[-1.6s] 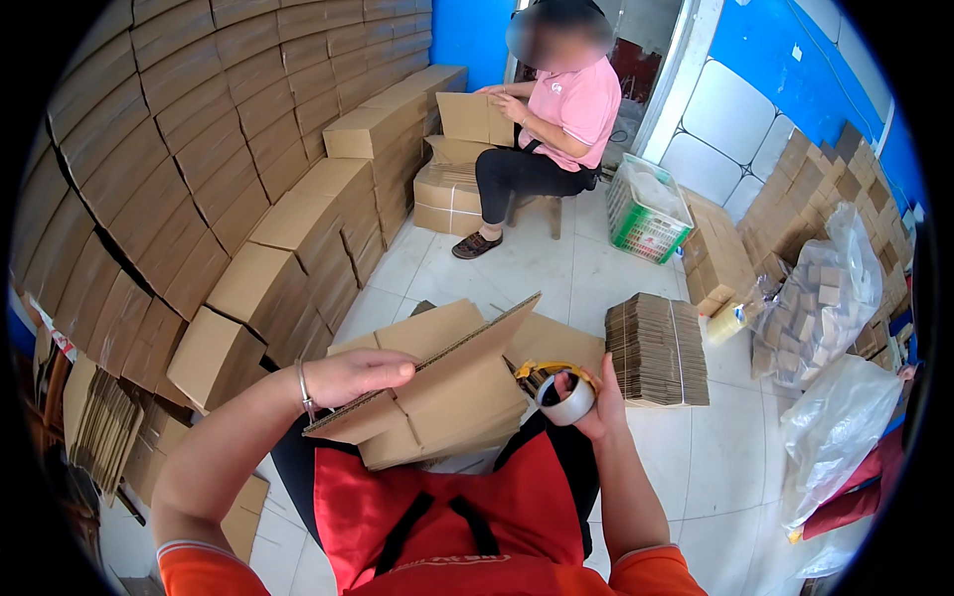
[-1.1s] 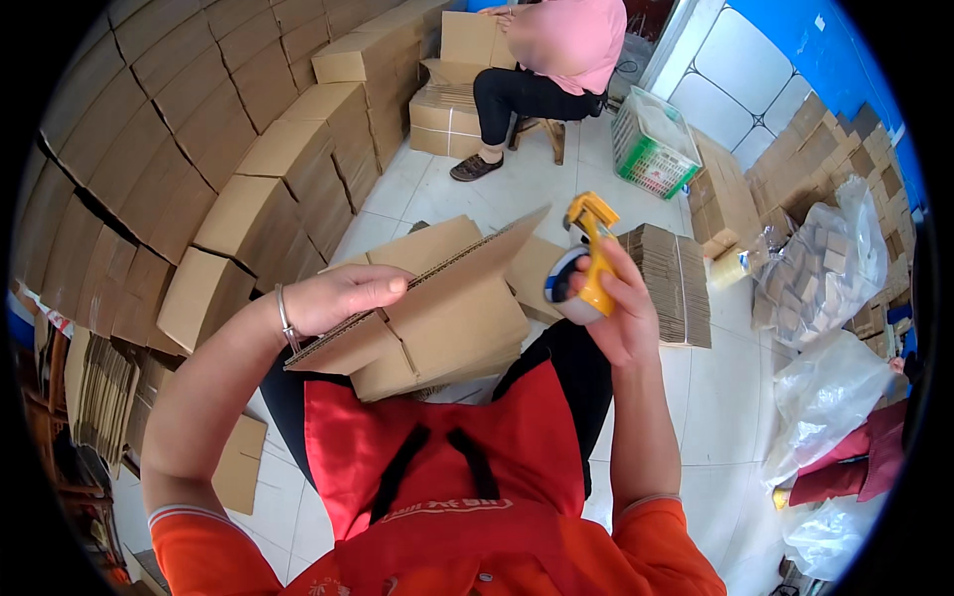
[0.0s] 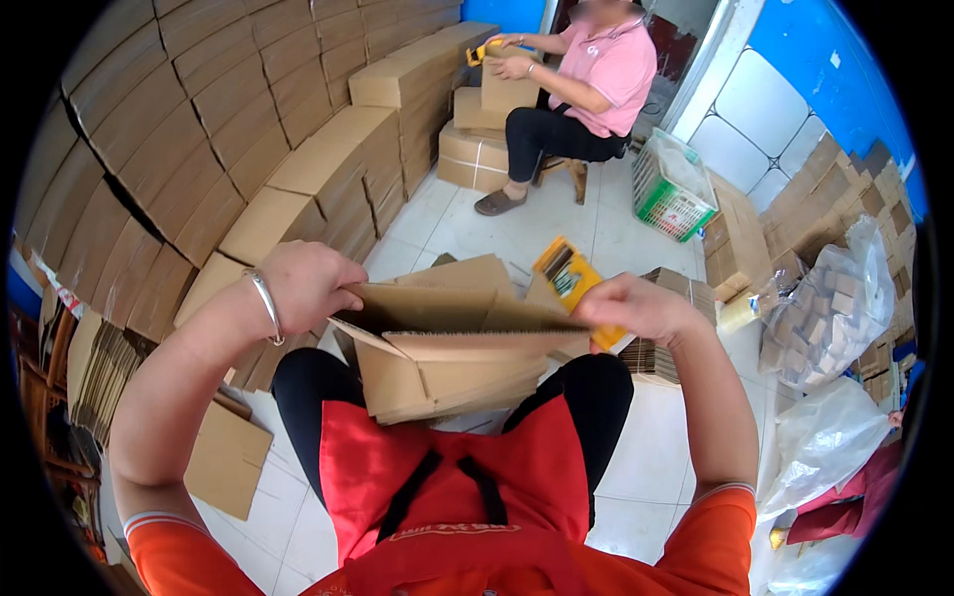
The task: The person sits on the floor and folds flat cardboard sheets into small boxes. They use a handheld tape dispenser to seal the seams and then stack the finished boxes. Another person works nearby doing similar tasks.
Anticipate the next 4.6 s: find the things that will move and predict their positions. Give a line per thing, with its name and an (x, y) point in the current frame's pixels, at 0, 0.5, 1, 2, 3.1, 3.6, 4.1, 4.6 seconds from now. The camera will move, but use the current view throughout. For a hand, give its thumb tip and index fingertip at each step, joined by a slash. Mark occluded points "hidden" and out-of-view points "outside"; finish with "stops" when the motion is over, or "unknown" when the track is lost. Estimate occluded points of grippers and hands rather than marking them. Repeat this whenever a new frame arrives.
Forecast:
yellow tape dispenser: (577, 289) (551, 280) (520, 278) (478, 233) (531, 289) (529, 287) (532, 282) (533, 278)
brown cardboard box: (459, 331) (467, 333) (424, 337) (423, 328) (435, 307) (433, 307) (434, 310) (436, 314)
left hand: (360, 301)/(352, 292) (400, 289)/(374, 289) (351, 312)/(375, 255) (416, 283)/(373, 229) (402, 276)/(388, 245) (398, 276)/(381, 250) (400, 284)/(380, 248) (404, 296)/(387, 255)
right hand: (571, 309)/(586, 329) (528, 322)/(523, 315) (473, 365)/(487, 309) (467, 322)/(465, 277) (501, 306)/(497, 298) (503, 305)/(500, 303) (499, 312)/(499, 305) (496, 322)/(499, 308)

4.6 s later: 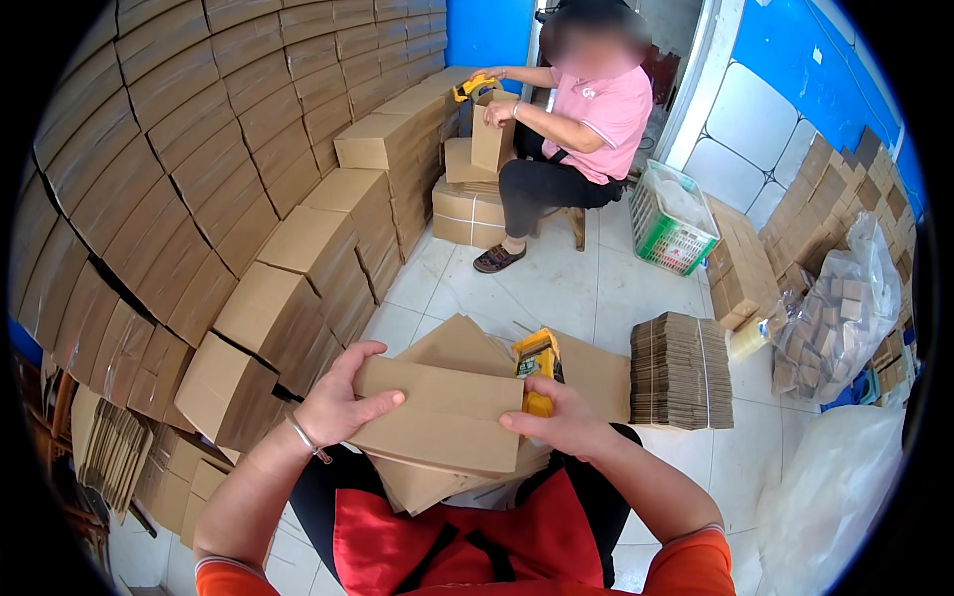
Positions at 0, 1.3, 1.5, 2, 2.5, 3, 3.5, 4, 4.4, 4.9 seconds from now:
yellow tape dispenser: (538, 367) (535, 372) (537, 371) (536, 371) (536, 370) (535, 371) (537, 375) (604, 331) (578, 349) (485, 384)
brown cardboard box: (440, 413) (438, 411) (438, 411) (438, 411) (438, 412) (440, 411) (458, 415) (457, 413) (456, 419) (443, 435)
left hand: (404, 401)/(384, 352) (411, 402)/(387, 361) (411, 402)/(386, 360) (411, 401)/(386, 361) (411, 401)/(386, 361) (411, 401)/(385, 363) (422, 405)/(430, 356) (423, 403)/(433, 357) (436, 397)/(458, 350) (421, 356)/(431, 339)
right hand: (502, 419)/(505, 396) (504, 416)/(507, 395) (503, 416)/(506, 394) (503, 416)/(507, 393) (503, 416)/(507, 393) (503, 417)/(509, 392) (505, 411)/(510, 387) (646, 347)/(627, 304) (664, 360)/(593, 307) (537, 414)/(506, 348)

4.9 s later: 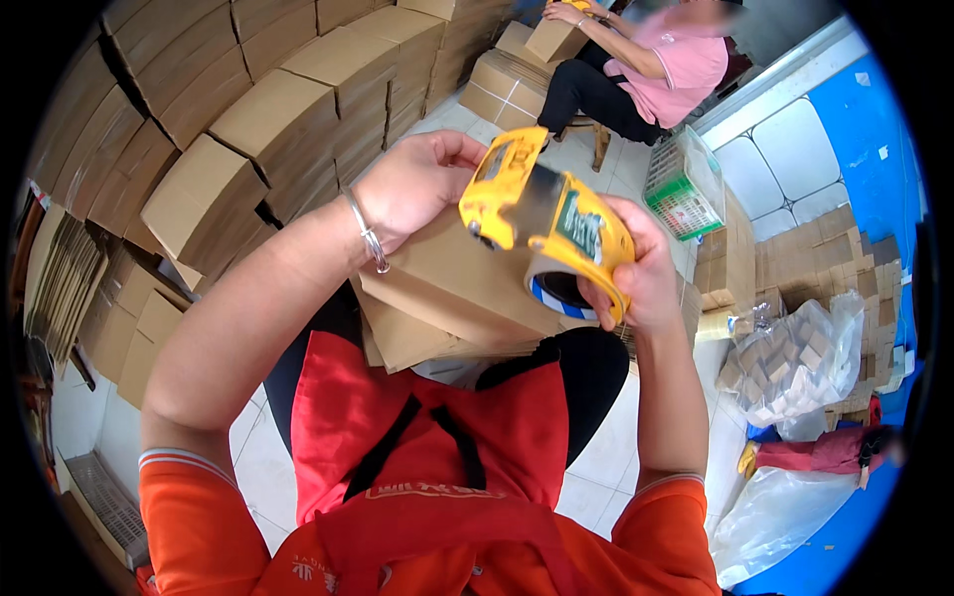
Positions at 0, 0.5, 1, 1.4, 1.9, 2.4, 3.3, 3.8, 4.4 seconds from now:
yellow tape dispenser: (559, 226) (564, 232) (536, 220) (413, 200) (425, 203) (461, 199) (470, 222) (632, 329) (611, 353)
brown cardboard box: (462, 276) (462, 276) (462, 276) (462, 276) (461, 290) (469, 283) (501, 300) (494, 264) (498, 289)
left hand: (484, 180)/(494, 169) (480, 171)/(494, 187) (441, 160)/(453, 176) (346, 194)/(346, 204) (373, 276)/(382, 266) (381, 278)/(402, 221) (402, 312)/(455, 230) (404, 283)/(463, 172) (518, 365)/(610, 276)
right hand: (619, 271)/(582, 201) (622, 281)/(585, 208) (587, 261)/(563, 192) (420, 188)/(427, 185) (439, 196)/(445, 189) (497, 195)/(488, 195) (487, 226)/(476, 214) (667, 342)/(649, 307) (641, 382)/(625, 336)

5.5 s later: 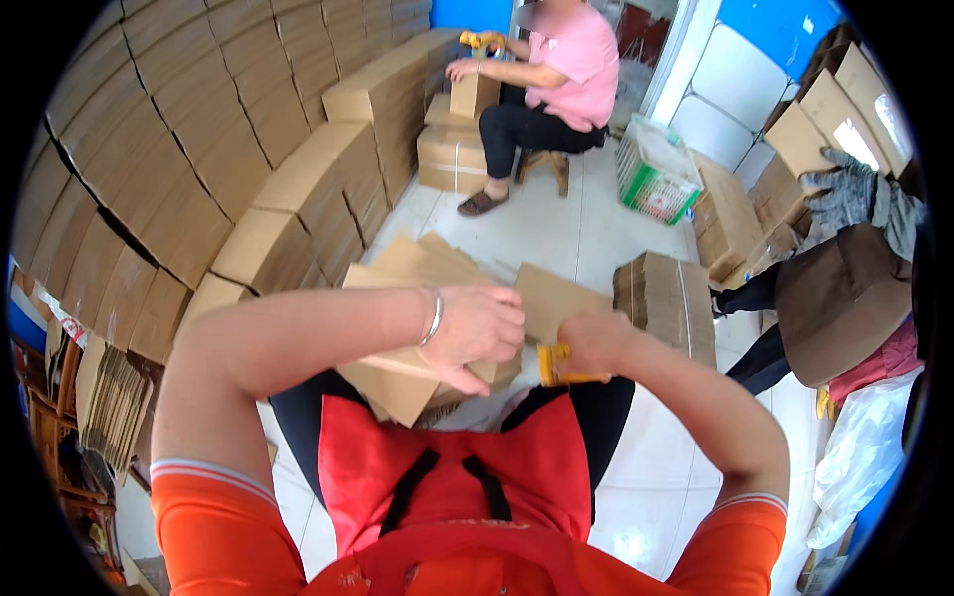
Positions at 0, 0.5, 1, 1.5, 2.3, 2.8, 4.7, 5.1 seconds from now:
yellow tape dispenser: (566, 362) (593, 332) (569, 319) (465, 238) (474, 292) (467, 289) (616, 365) (576, 367)
brown cardboard box: (425, 328) (432, 333) (422, 303) (339, 247) (306, 135) (315, 130) hidden hidden
brown cardboard box: (410, 390) (410, 390) (410, 390) (410, 390) (410, 390) (410, 390) (391, 367) (456, 400)
left hand: (479, 391)/(491, 354) (511, 397)/(482, 349) (354, 257)/(344, 258) (266, 258)/(315, 268) (325, 158)/(278, 157) (325, 176)/(304, 169) (310, 437)/(310, 406) (384, 465)/(388, 451)
right hand: (559, 361)/(577, 346) (618, 313)/(603, 297) (547, 330)/(539, 333) (435, 320)/(438, 268) (455, 339)/(453, 313) (452, 337)/(448, 310) (622, 364)/(600, 346) (595, 369)/(567, 364)

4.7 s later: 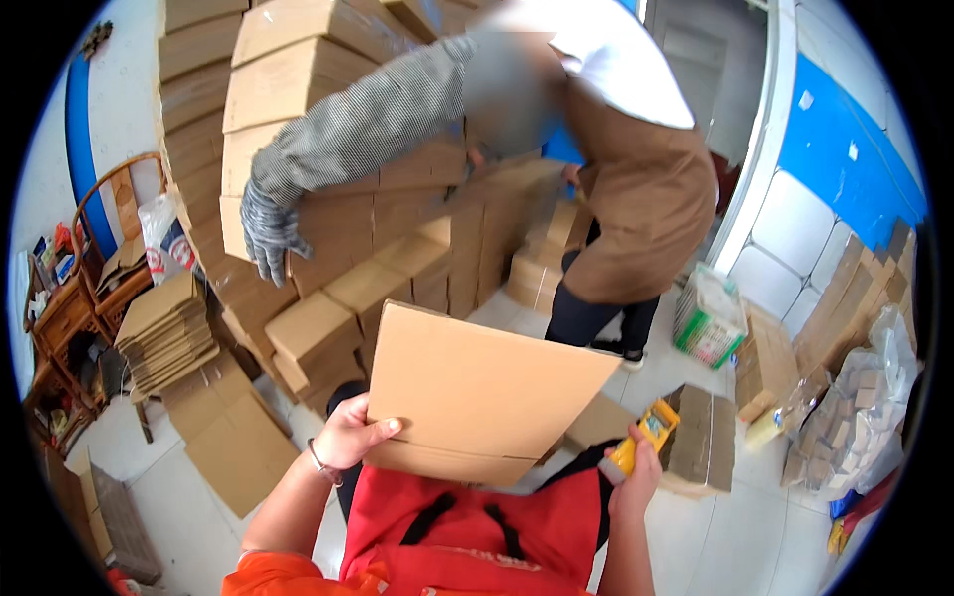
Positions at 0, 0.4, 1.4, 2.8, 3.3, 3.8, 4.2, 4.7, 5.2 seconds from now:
yellow tape dispenser: (641, 440) (610, 436) (603, 404) (600, 411) (595, 410) (593, 415) (593, 413) (618, 337) (592, 338)
brown cardboard box: (477, 395) (508, 449) (523, 442) (511, 455) (504, 470) (498, 488) (486, 456) (522, 372) (503, 353)
left hand: (402, 416)/(409, 397) (442, 466)/(448, 458) (375, 329)/(389, 312) (295, 290)/(258, 270) (435, 263)/(446, 239) unknown
right hand: (646, 437)/(631, 425) (624, 437)/(603, 434) (606, 426)/(605, 424) (598, 431)/(598, 431) (593, 430)/(594, 434) (592, 438)/(593, 439) (584, 439)/(585, 435) (593, 358)/(594, 357) (571, 331)/(576, 341)

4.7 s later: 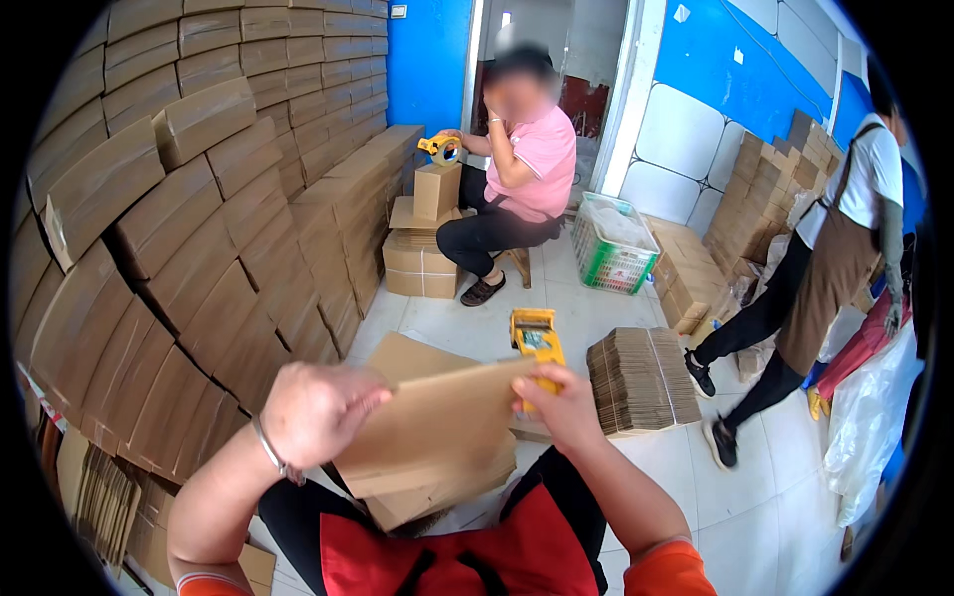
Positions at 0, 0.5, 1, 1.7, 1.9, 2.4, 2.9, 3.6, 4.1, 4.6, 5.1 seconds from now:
yellow tape dispenser: (538, 346) (504, 354) (542, 337) (530, 351) (515, 347) (514, 321) (487, 347) (483, 401) (479, 382) (423, 391) (447, 380)
brown cardboard box: (435, 425) (401, 409) (396, 371) (427, 401) (410, 407) (432, 382) (413, 409) (393, 417) (402, 419) (399, 434) (385, 448)
left hand: (383, 399)/(374, 395) (357, 382)/(346, 371) (307, 382)/(304, 368) (395, 387)/(385, 383) (399, 370)/(395, 392) (355, 359)/(339, 366) (378, 380)/(343, 368) (368, 395)/(332, 340) (370, 391)/(362, 366) (365, 400)/(365, 363) (364, 366)/(383, 374)
right hand: (515, 384)/(515, 379) (476, 358)/(484, 360) (523, 392)/(531, 383) (500, 311)/(513, 329) (488, 308)/(499, 329) (518, 365)/(516, 361) (447, 412)/(474, 386) (466, 351)/(452, 388) (458, 386)/(471, 383) (463, 387)/(455, 352) (485, 388)/(474, 350)

